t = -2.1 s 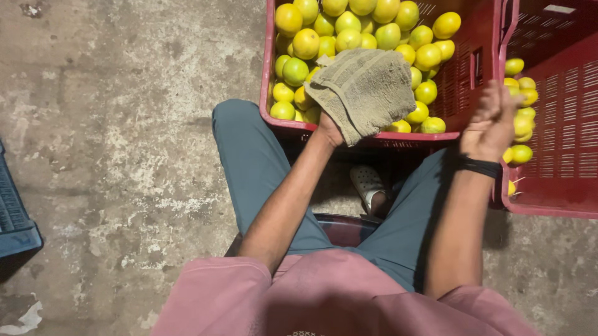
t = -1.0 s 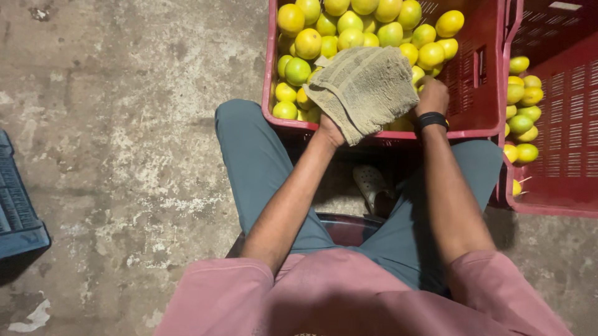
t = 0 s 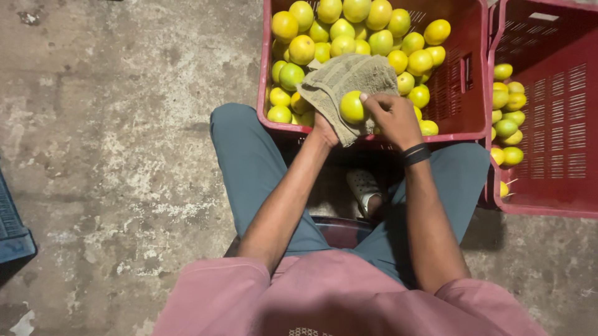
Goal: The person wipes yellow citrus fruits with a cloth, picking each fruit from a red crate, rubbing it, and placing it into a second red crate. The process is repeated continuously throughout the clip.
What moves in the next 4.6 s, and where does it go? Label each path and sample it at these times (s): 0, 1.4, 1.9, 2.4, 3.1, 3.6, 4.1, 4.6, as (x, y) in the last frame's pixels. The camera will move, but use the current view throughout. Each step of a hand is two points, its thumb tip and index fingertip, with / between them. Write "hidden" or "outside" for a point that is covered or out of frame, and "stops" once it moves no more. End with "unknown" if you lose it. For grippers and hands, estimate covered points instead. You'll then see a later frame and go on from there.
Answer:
beige cloth: (348, 91) (345, 91) (344, 89) (345, 86) (338, 88) (341, 84) (336, 86) (335, 89)
green-yellow citrus fruit: (353, 106) (369, 98) (370, 97) (354, 98) (369, 79) (359, 109) (356, 97) (367, 79)
left hand: (329, 83)/(359, 79) (323, 86)/(351, 81) (324, 84)/(352, 77) (328, 80)/(354, 75) (323, 85)/(347, 81) (323, 80)/(351, 74) (320, 80)/(349, 69) (323, 84)/(352, 80)
right hand: (365, 98)/(368, 100) (371, 120)/(379, 84) (371, 99)/(384, 82) (368, 96)/(375, 98) (351, 99)/(375, 61) (354, 123)/(369, 89) (358, 110)/(361, 76) (356, 102)/(371, 61)

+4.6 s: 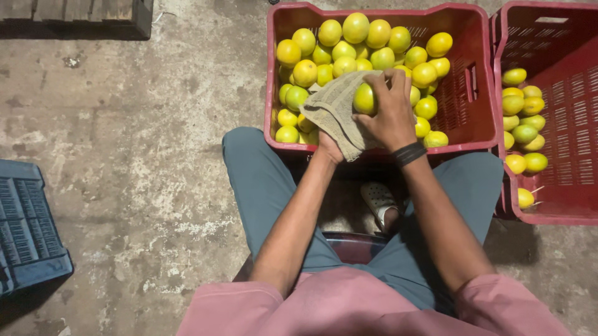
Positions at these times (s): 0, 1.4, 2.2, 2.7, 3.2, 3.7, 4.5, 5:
beige cloth: (340, 108) (340, 112) (339, 110) (342, 109) (359, 112) (346, 115) stops
green-yellow citrus fruit: (366, 98) (359, 99) (355, 109) (362, 106) (525, 101) (528, 120) stops
yellow citrus fruit: (345, 66) (345, 66) (345, 66) (345, 66) (345, 66) (338, 69) (353, 118) (371, 102)
right hand: (357, 121)/(367, 82) (358, 117)/(367, 85) (353, 129)/(358, 104) (364, 122)/(373, 91) (511, 106)/(535, 86) (342, 74)/(335, 53) (354, 136)/(362, 106) (365, 118)/(384, 92)

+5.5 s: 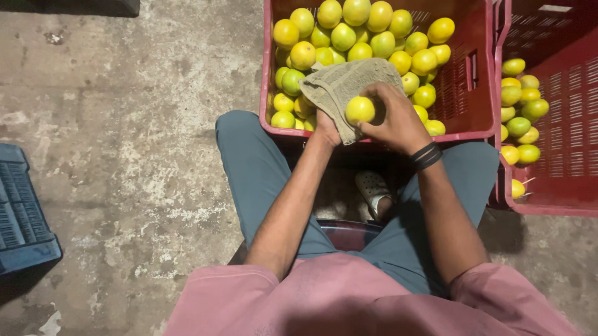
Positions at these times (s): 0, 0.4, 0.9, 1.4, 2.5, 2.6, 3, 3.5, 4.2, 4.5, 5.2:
yellow citrus fruit: (360, 110) (361, 100) (368, 89) (354, 114) (366, 94) (358, 101) (358, 102) (360, 104) (366, 108) (367, 110) (361, 111)
left hand: (325, 82)/(356, 77) (326, 84)/(354, 76) (326, 85)/(352, 78) (323, 85)/(356, 83) (335, 83)/(359, 79) (330, 83)/(359, 81) (333, 84)/(361, 81) (332, 83)/(360, 80) (337, 86)/(362, 81) (332, 88)/(364, 89) (332, 85)/(364, 86)
right hand: (359, 122)/(364, 92) (357, 119)/(362, 94) (363, 106)/(371, 72) (355, 131)/(356, 94) (358, 108)/(370, 76) (360, 112)/(366, 92) (364, 116)/(369, 89) (366, 114)/(370, 89) (357, 119)/(374, 92) (370, 116)/(377, 97) (362, 122)/(367, 90)

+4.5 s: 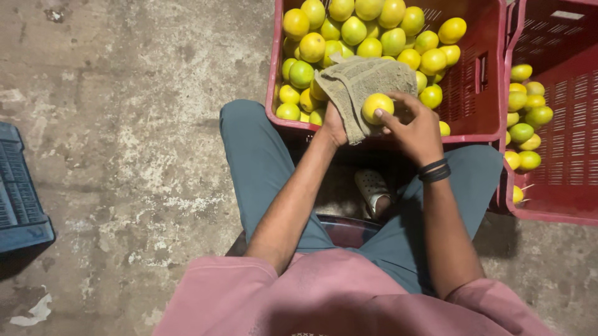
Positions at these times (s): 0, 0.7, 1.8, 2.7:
yellow citrus fruit: (377, 108) (371, 108) (377, 90) (442, 93)
left hand: (342, 85)/(373, 87) (341, 82)/(374, 84) (343, 82)/(372, 80) (336, 80)/(367, 75)
right hand: (379, 114)/(388, 96) (372, 119)/(378, 88) (373, 108)/(376, 82) (435, 109)/(443, 87)

